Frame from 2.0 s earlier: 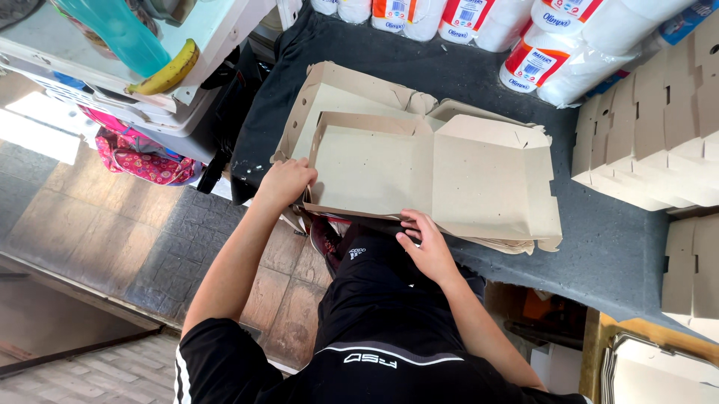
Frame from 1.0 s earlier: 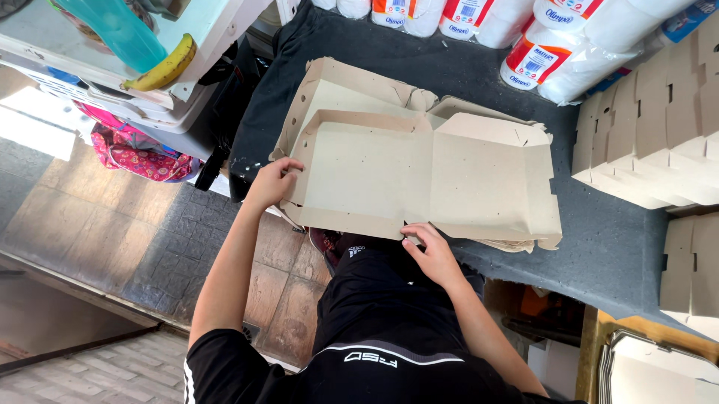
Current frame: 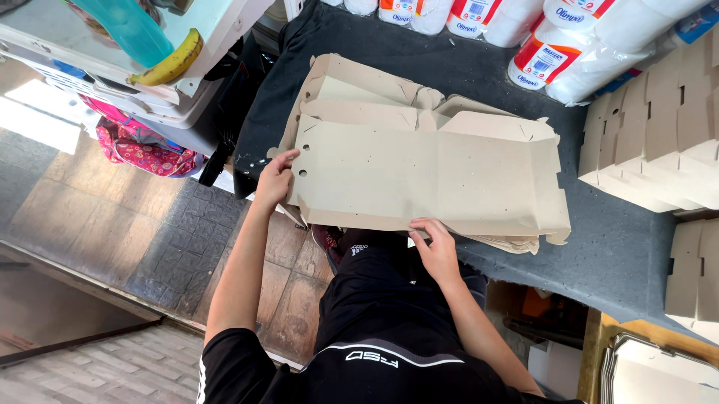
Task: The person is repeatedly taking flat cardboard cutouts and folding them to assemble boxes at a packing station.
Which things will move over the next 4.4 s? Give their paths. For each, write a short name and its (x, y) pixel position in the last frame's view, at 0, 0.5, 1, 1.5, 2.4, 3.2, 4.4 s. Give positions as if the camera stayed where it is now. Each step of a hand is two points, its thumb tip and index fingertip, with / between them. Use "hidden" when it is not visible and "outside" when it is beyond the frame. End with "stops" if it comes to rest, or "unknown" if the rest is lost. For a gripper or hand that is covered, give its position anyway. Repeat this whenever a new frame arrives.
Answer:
brown cardboard pizza box: (435, 174) (435, 170) (423, 154) (418, 151) stops
left hand: (285, 172)/(296, 150) (299, 160)/(303, 142) (301, 142)/(292, 120) (383, 188)/(383, 179) (457, 236)/(465, 216) (477, 221)/(471, 213) (476, 219)/(471, 218)
right hand: (411, 232)/(409, 227) (412, 226)/(410, 222) (393, 201)/(391, 199) (406, 210)/(408, 193) (498, 231)/(506, 236) (505, 234)/(508, 235) outside

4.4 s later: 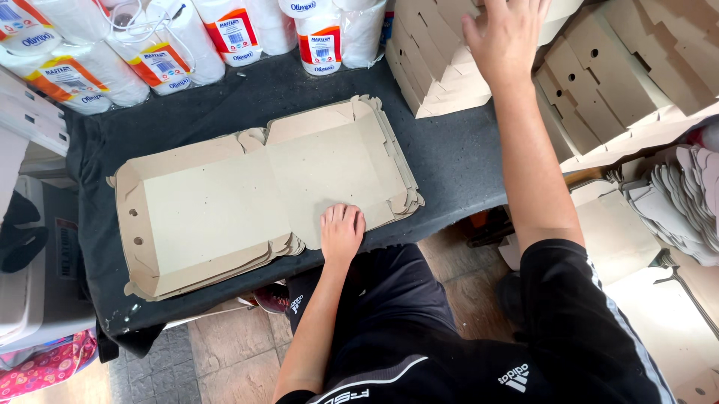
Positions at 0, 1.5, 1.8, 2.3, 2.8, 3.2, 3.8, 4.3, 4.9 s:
brown cardboard pizza box: hidden hidden (489, 19) (447, 54) (306, 145) (308, 192) (319, 182) (315, 192) (304, 197)
left hand: (359, 214)/(356, 215) (359, 214)/(356, 215) (357, 215)/(355, 217) (351, 220)/(352, 216) (322, 212)/(307, 191) (301, 205)/(284, 179) (305, 213)/(299, 192) (217, 255)/(222, 223) (294, 255)/(289, 242)

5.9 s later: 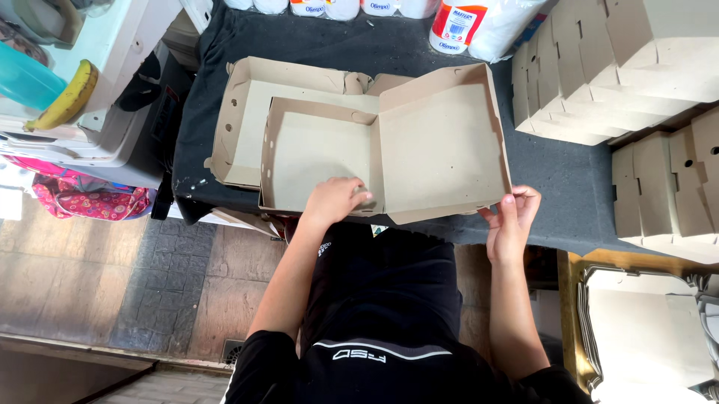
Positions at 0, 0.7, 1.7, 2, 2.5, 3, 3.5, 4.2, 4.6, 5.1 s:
brown cardboard pizza box: (382, 151) (374, 164) (342, 168) (337, 170) (335, 171) stops
left hand: (366, 193)/(361, 189) (346, 126)/(350, 124) (407, 164)/(404, 160) (427, 232)/(428, 225) (423, 230)/(424, 229) (425, 228)/(427, 222) (429, 153)/(434, 141) (422, 137)/(424, 137) stops
right hand: (511, 197)/(517, 196) (504, 204)/(509, 202) (465, 210)/(468, 195) (444, 221)/(451, 200) (436, 229)/(445, 207) (440, 233)/(445, 211) (452, 237)/(448, 212) stops

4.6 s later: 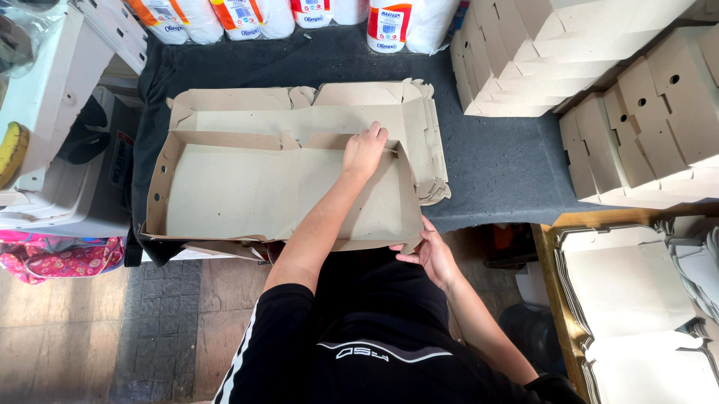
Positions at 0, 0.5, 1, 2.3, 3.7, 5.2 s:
brown cardboard pizza box: (292, 191) (294, 191) (295, 191) (312, 176) (304, 184) (327, 165)
left hand: (375, 142)/(378, 142) (379, 140)/(382, 139) (385, 142)/(387, 142) (362, 149)/(362, 124) (197, 232)/(176, 232) (326, 228)/(312, 222)
right hand: (421, 231)/(412, 211) (422, 231)/(412, 211) (423, 230)/(413, 211) (451, 204)/(446, 190) (289, 240)/(280, 228) (324, 195)/(321, 189)

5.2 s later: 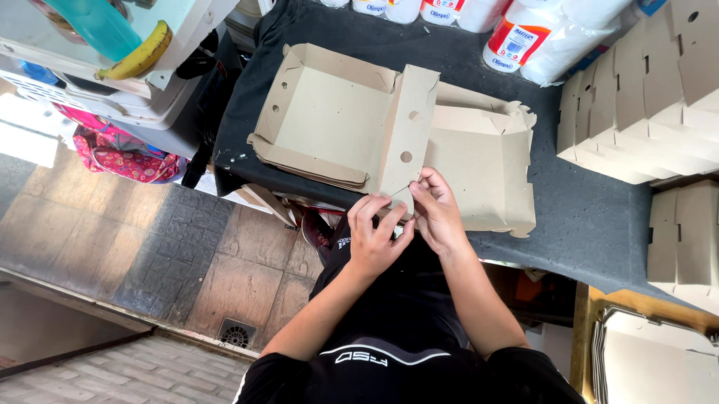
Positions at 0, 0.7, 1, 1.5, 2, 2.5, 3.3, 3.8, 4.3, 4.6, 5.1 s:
brown cardboard pizza box: (433, 157) (438, 154) (438, 157) (439, 158) (438, 158) (437, 157) (405, 150) (397, 146) stops
left hand: (411, 216)/(404, 205) (412, 216)/(410, 203) (414, 231)/(417, 217) (418, 243)/(425, 231) (419, 244)/(427, 234) (404, 247)/(420, 231) (369, 211)/(360, 203) (331, 187)/(334, 184) (321, 180)/(327, 188) (312, 175)/(301, 161) (304, 174)/(278, 156)
right hand: (414, 185)/(412, 177) (419, 187)/(419, 172) (444, 146)/(436, 133) (449, 125)/(449, 119) (452, 122)/(449, 105) (478, 100)/(466, 72) (397, 174)/(388, 147) (373, 207)/(363, 179) (360, 194)/(352, 173) (355, 194)/(348, 176) (354, 200)/(347, 183)

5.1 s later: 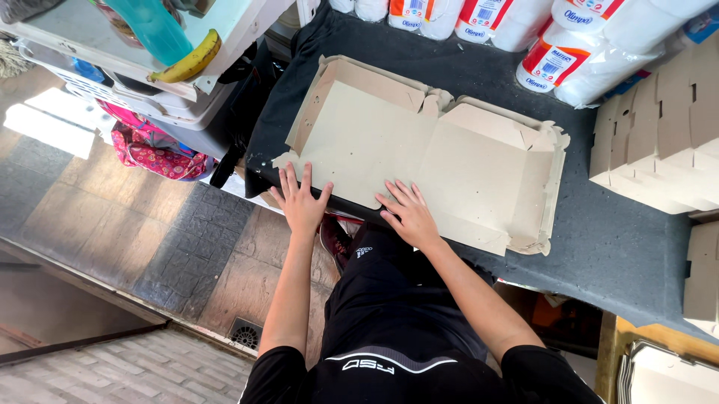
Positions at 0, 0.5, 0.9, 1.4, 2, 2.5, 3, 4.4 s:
brown cardboard pizza box: (425, 159) (430, 158) (435, 155) (442, 154) (448, 153) stops
left hand: (332, 183)/(308, 164) (358, 180)/(343, 162) (423, 199)/(412, 174) (443, 226)/(442, 198) (450, 234)/(445, 195) (449, 227)/(446, 197) (465, 227)/(464, 210) (514, 250)/(524, 235)
right hand: (379, 212)/(374, 195) (407, 195)/(399, 182) (446, 198)/(447, 183) (490, 218)/(499, 204) (501, 225)/(513, 207) (501, 219)/(512, 202) (538, 211)/(553, 196) outside

